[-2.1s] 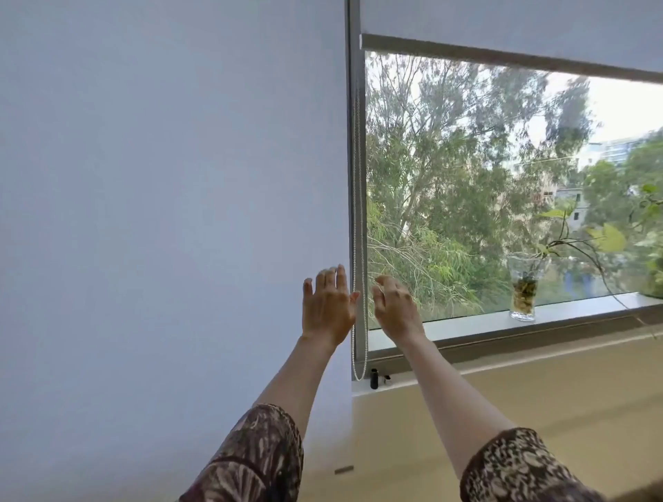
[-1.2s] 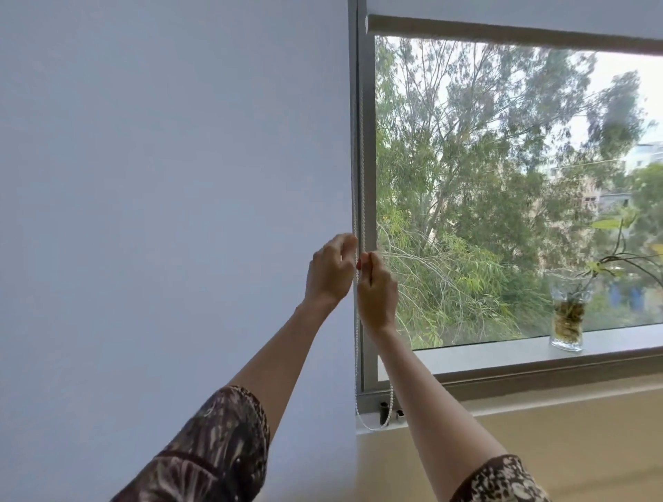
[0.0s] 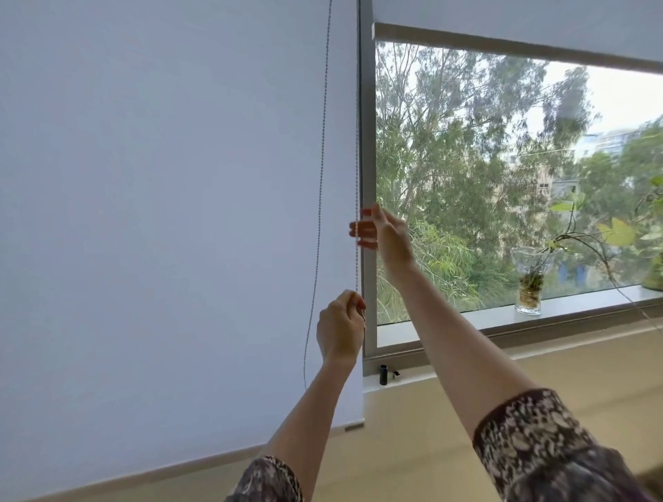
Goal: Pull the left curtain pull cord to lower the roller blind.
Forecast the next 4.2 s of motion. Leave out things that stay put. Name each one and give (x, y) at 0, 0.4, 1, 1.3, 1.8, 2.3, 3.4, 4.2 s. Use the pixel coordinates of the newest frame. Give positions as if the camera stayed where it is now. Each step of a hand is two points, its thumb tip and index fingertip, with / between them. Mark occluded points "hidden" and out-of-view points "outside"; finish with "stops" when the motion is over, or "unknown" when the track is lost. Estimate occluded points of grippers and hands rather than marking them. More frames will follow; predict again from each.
white beaded pull cord: (357, 207) (350, 193) (354, 198) (355, 200) (356, 202) (347, 185) (392, 173) (391, 159)
grey roller blind: (178, 233) (159, 223) (155, 191) (165, 182) (149, 173) (121, 158) (83, 72) outside
left hand: (346, 304)/(361, 313) (344, 341)/(355, 341) (356, 208)/(369, 209) (347, 248)/(368, 245) (350, 301)/(371, 308) (347, 313)/(358, 322) (392, 176)/(398, 175) (385, 238)/(418, 235)
right hand: (373, 206)/(359, 213) (351, 210)/(339, 220) (356, 310)/(349, 322) (358, 329)/(349, 343) (367, 182)/(354, 193) (349, 182)/(334, 191) (385, 307)/(374, 326) (442, 201)/(405, 220)

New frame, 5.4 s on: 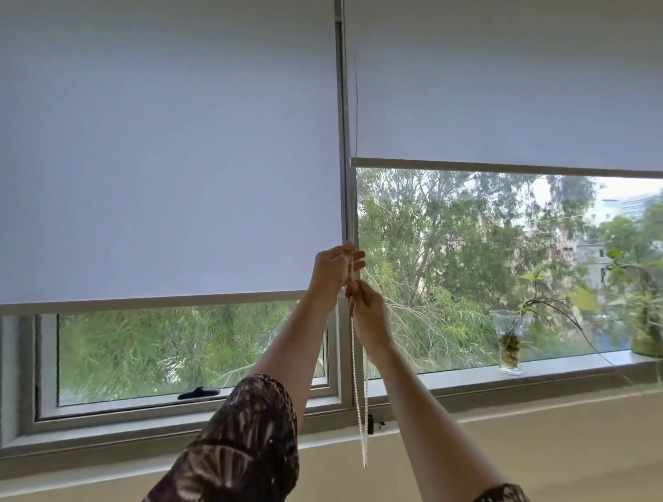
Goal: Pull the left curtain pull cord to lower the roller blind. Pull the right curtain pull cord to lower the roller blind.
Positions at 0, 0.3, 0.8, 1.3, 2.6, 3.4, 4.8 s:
white beaded pull cord: (351, 248) (343, 244) (345, 247) (355, 247) (343, 254) (337, 241) (347, 239)
grey roller blind: (171, 153) (172, 141) (150, 133) (138, 128) (167, 120) (137, 89) (141, 54)
left hand: (351, 248)/(359, 250) (342, 261)/(358, 260) (346, 308)/(361, 310) (358, 343)/(374, 355) (344, 297)/(357, 296) (354, 350)/(369, 358) (345, 334)/(360, 328)
right hand: (354, 288)/(343, 301) (346, 338)/(339, 354) (370, 309)/(353, 319) (357, 254)/(342, 259) (347, 353)/(337, 362) (353, 259)/(339, 265) (359, 321)/(347, 336)

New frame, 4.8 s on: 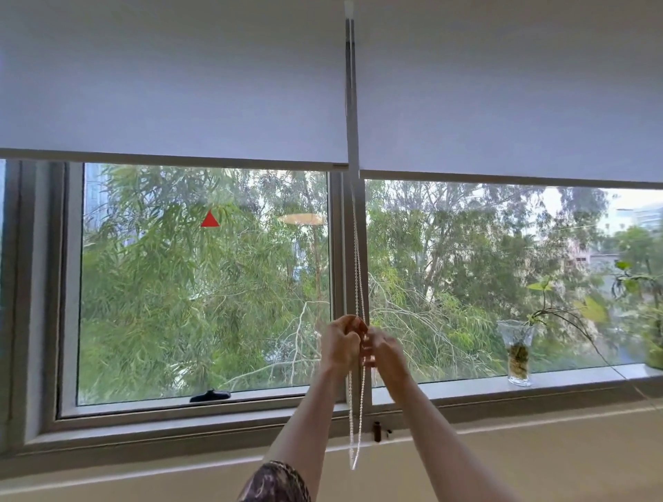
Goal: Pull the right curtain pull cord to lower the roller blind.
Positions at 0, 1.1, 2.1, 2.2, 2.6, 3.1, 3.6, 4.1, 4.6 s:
white beaded pull cord: (356, 248) (359, 252) (350, 248) (350, 252) (354, 259) (362, 253) (348, 238) (319, 241) (311, 234)
grey roller blind: (173, 83) (169, 68) (170, 52) (172, 55) (173, 53) (179, 16) outside outside outside
left hand: (353, 339)/(368, 334) (346, 316)/(360, 317) (351, 344)/(365, 339) (353, 356)/(368, 354) (368, 364)/(381, 368) (364, 268)/(375, 273) (342, 322)/(363, 310) (311, 402)/(330, 400) (301, 454)/(319, 458)
right hand: (367, 327)/(355, 341) (358, 322)/(345, 326) (365, 318)/(351, 331) (362, 295)/(350, 305) (368, 285)/(357, 293) (364, 350)/(352, 360) (360, 408)/(348, 424) (332, 332)/(316, 350) (304, 327)/(282, 335)

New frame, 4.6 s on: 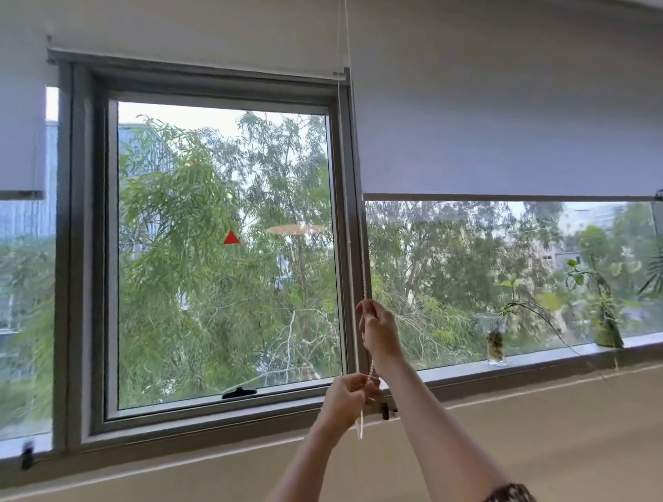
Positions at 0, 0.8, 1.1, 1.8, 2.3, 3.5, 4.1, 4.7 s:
white beaded pull cord: (365, 254) (373, 245) (373, 253) (365, 230) (361, 232) (353, 235) (352, 223) (365, 253)
grey roller blind: (197, 33) (214, 18) (212, 23) outside outside outside outside hidden
left hand: (368, 392)/(381, 391) (375, 321)/(389, 309) (375, 322)/(382, 309) (376, 352)/(395, 346) (372, 308)/(377, 309) (346, 319)/(358, 316) (352, 287)/(365, 272) (366, 333)/(381, 318)
right hand: (366, 312)/(354, 318) (380, 368)/(371, 383) (398, 317)/(379, 329) (375, 295)/(364, 300) (365, 367)/(362, 380) (363, 284)/(352, 288) (357, 338)/(350, 352) (372, 276)/(363, 278)

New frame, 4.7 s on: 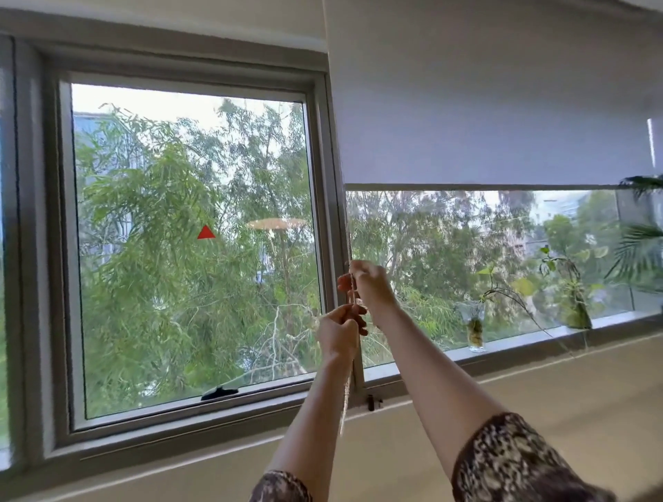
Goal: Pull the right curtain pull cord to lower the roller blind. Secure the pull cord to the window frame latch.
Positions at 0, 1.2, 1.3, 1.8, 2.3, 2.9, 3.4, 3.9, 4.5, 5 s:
white beaded pull cord: (347, 243) (354, 296) (353, 299) (340, 306) (336, 314) (342, 322) (341, 329) (345, 329) (350, 329) (354, 328)
small silver and black cord weight cap: (380, 402) (380, 402) (380, 402) (380, 402) (380, 402) (380, 402) (380, 401) (380, 394) (356, 392) (353, 402)
left hand: (350, 328)/(365, 312) (363, 374)/(363, 372) (361, 379)/(360, 376) (346, 398)/(346, 393) (340, 406)/(338, 403) (347, 399)/(347, 396) (351, 397)/(351, 396) (353, 396)/(352, 394) (355, 400)/(352, 396) (356, 407)/(355, 403)
right hand: (355, 268)/(345, 270) (358, 329)/(354, 333) (356, 337)/(352, 340) (338, 371)/(339, 376) (334, 394)/(334, 393) (375, 380)/(372, 378) (383, 403)/(378, 399) (379, 397)/(377, 394) (356, 393)/(353, 388) (355, 404)/(351, 400)

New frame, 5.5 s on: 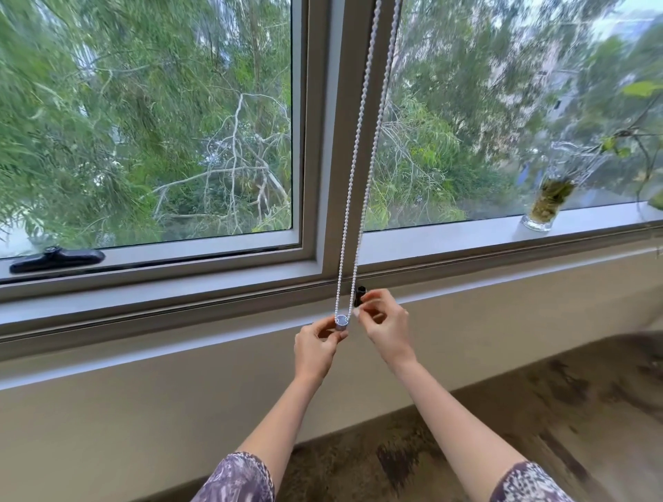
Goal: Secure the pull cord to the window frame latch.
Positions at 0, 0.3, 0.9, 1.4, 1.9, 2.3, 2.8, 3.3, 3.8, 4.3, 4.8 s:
white beaded pull cord: (363, 166) (382, 167) (398, 157) (394, 161) (384, 165) (371, 168) (368, 164) (360, 160) (358, 154) (360, 160) (359, 154)
small silver and black cord weight cap: (341, 322) (356, 315) (375, 288) (376, 280) (365, 287) (351, 295) (345, 303) (339, 309) stops
black cylindrical cord weight: (359, 296) (359, 296) (361, 295) (359, 295) (347, 296) (337, 303) (332, 310) (328, 315) (329, 317) (332, 319) (337, 324)
left hand: (347, 334)/(348, 321) (362, 324)/(362, 313) (369, 305)/(351, 293) (367, 298)/(360, 290) (355, 298)/(352, 287) (340, 307)/(342, 295) (332, 315)/(337, 304) (326, 320)/(334, 311) (334, 322)/(339, 313) (338, 323)/(341, 310) (339, 329)/(344, 316)
right hand: (355, 312)/(361, 302) (353, 324)/(353, 307) (373, 293)/(373, 285) (373, 285)/(373, 278) (364, 292)/(363, 285) (351, 300)/(351, 293) (345, 310)/(345, 303) (339, 313)/(340, 310) (336, 315)/(337, 310) (338, 315)/(338, 307) (339, 326)/(337, 316)

